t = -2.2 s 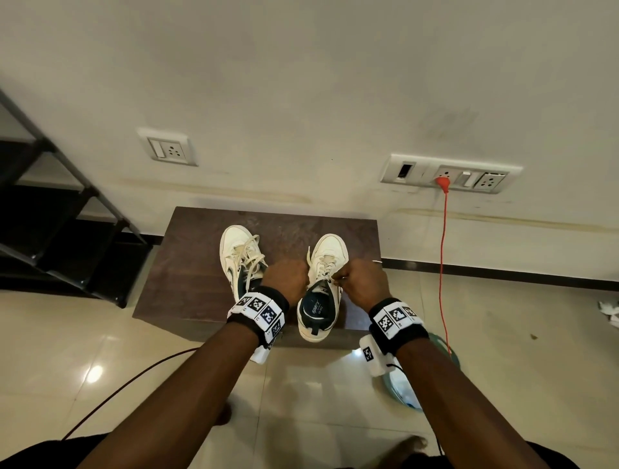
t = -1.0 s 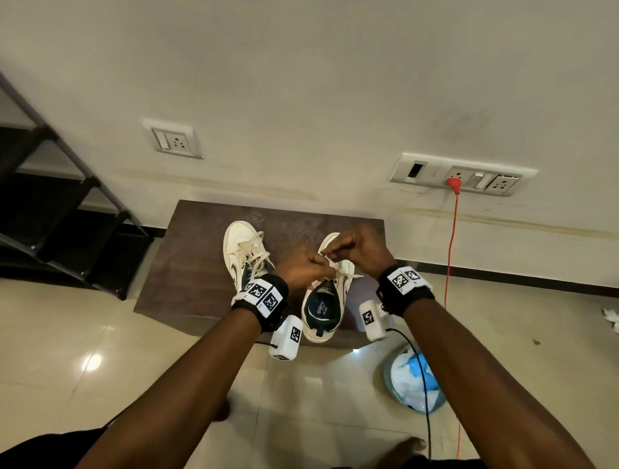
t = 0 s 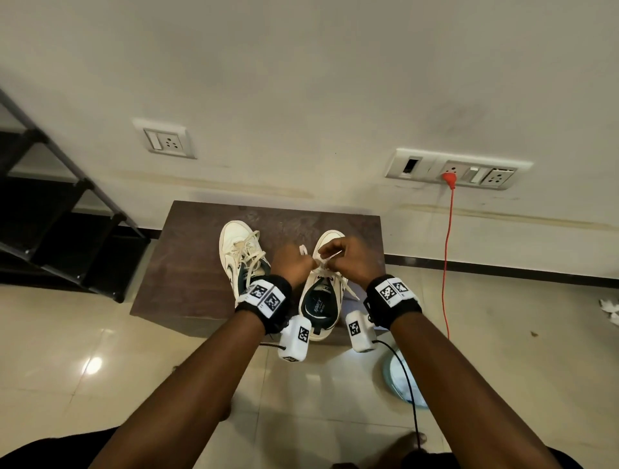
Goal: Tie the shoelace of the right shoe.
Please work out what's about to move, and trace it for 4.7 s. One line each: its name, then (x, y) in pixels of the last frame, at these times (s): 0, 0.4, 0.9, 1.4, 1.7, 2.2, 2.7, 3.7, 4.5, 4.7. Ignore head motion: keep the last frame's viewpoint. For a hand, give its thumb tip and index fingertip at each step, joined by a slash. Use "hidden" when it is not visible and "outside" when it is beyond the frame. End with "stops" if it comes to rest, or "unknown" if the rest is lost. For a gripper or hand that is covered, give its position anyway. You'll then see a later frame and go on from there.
left hand: (314, 264)/(310, 269) (323, 260)/(325, 262) (307, 264)/(313, 264) (314, 246)/(315, 257) (312, 255)/(300, 259) (295, 266)/(288, 281) (325, 283)/(316, 276) (311, 270)/(312, 274) (316, 284)/(309, 285) (318, 291)/(312, 291)
right hand: (329, 267)/(323, 257) (328, 267)/(329, 258) (332, 257)/(337, 261) (336, 252)/(346, 252) (339, 261)/(350, 257) (354, 280)/(357, 286) (332, 289)/(338, 273) (338, 273)/(341, 283) (328, 285)/(343, 279) (329, 297)/(340, 288)

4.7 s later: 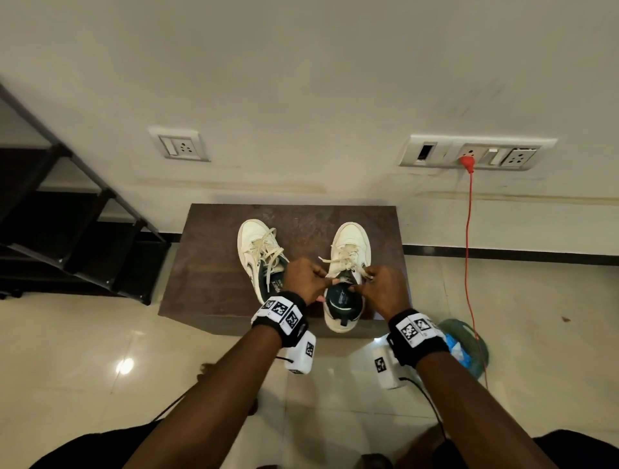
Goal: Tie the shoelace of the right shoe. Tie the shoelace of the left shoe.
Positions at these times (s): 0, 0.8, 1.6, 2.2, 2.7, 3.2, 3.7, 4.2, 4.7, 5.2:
white sneaker with laces: (347, 277) (349, 274) (346, 263) stops
white sneaker with laces: (263, 263) (263, 263) (268, 270) (272, 285) stops
left hand: (337, 284)/(332, 285) (319, 280)/(310, 275) (264, 272)/(256, 259) (273, 281)/(261, 279) (258, 280)/(254, 278) (253, 273)/(251, 271) (255, 263)/(255, 260) (221, 265)/(227, 260) (231, 272)/(233, 286) (254, 270)/(253, 267)
right hand: (349, 289)/(360, 281) (353, 270)/(356, 252) (276, 259)/(272, 249) (295, 237)/(290, 254) (284, 275)/(284, 266) (278, 265)/(277, 260) (274, 287)/(280, 271) (284, 285)/(286, 276) (283, 258)/(279, 251) (281, 265)/(280, 259)

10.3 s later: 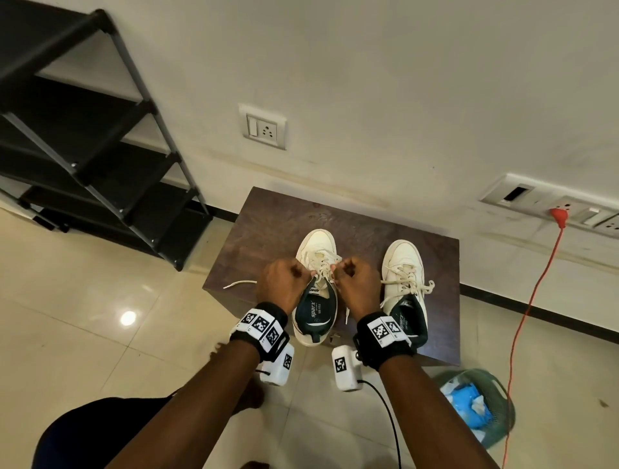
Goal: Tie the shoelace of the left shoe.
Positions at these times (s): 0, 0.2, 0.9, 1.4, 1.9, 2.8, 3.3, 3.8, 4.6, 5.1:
left hand: (311, 271)/(305, 276) (311, 275)/(314, 272) (307, 267)/(308, 260) (296, 264)/(300, 260) (307, 271)/(308, 277) (313, 270)/(311, 274) (305, 266)/(301, 266) (310, 265)/(308, 268) (312, 277)/(313, 281) (307, 269)/(306, 269)
right hand: (331, 266)/(336, 269) (324, 275)/(325, 273) (336, 273)/(333, 269) (329, 274)/(329, 271) (327, 275)/(329, 271) (328, 271)/(332, 277) (327, 271)/(330, 272) (336, 267)/(338, 271) (339, 284)/(337, 285) (339, 270)/(342, 264)

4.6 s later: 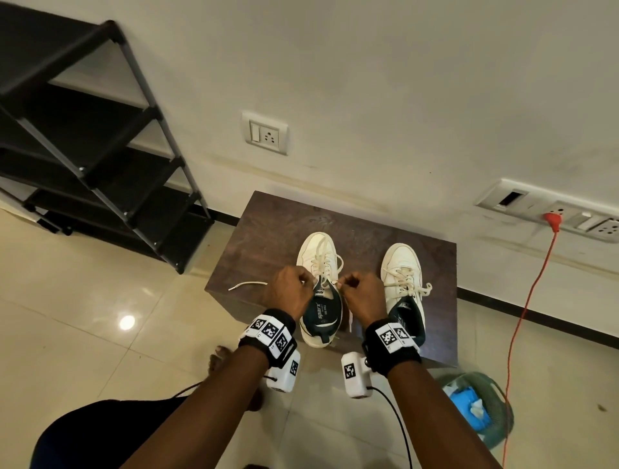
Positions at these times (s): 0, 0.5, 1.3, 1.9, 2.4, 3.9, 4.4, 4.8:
left hand: (312, 279)/(313, 282) (307, 271)/(307, 271) (304, 257)/(301, 261) (301, 274)/(288, 299) (318, 274)/(313, 278) (305, 271)/(304, 274) (306, 268)/(306, 261) (322, 260)/(323, 262)
right hand: (339, 286)/(337, 287) (339, 272)/(341, 266) (345, 274)/(354, 259) (332, 276)/(335, 280) (342, 260)/(343, 267) (333, 267)/(333, 269) (343, 268)/(341, 269) (350, 257)/(341, 262)

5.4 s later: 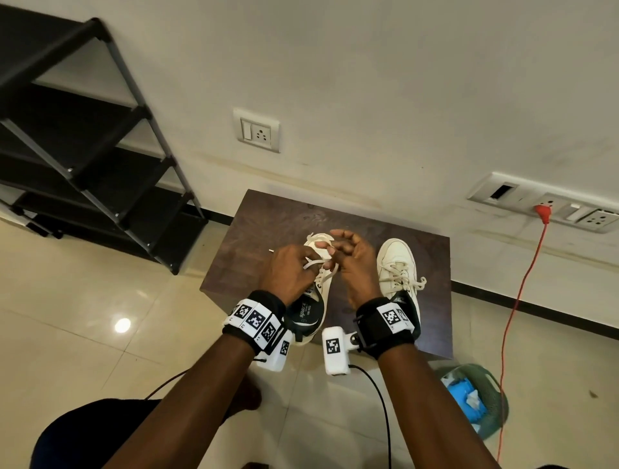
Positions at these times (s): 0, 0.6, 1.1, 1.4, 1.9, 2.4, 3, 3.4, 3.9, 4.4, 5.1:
left hand: (320, 264)/(322, 261) (311, 255)/(294, 277) (310, 260)/(308, 253) (296, 224)/(293, 218) (266, 226)/(265, 218) (278, 263)/(271, 257) (303, 276)/(301, 279) (304, 268)/(300, 273) (285, 271)/(283, 267) (295, 276)/(294, 279) (291, 264)/(296, 280)
right hand: (329, 250)/(332, 238) (324, 269)/(320, 266) (324, 268)/(321, 267) (343, 265)/(339, 252) (344, 265)/(348, 266) (353, 275)/(351, 268) (329, 276)/(333, 280) (336, 269)/(342, 272) (348, 288)/(347, 282) (336, 285)/(331, 283) (338, 283)/(332, 285)

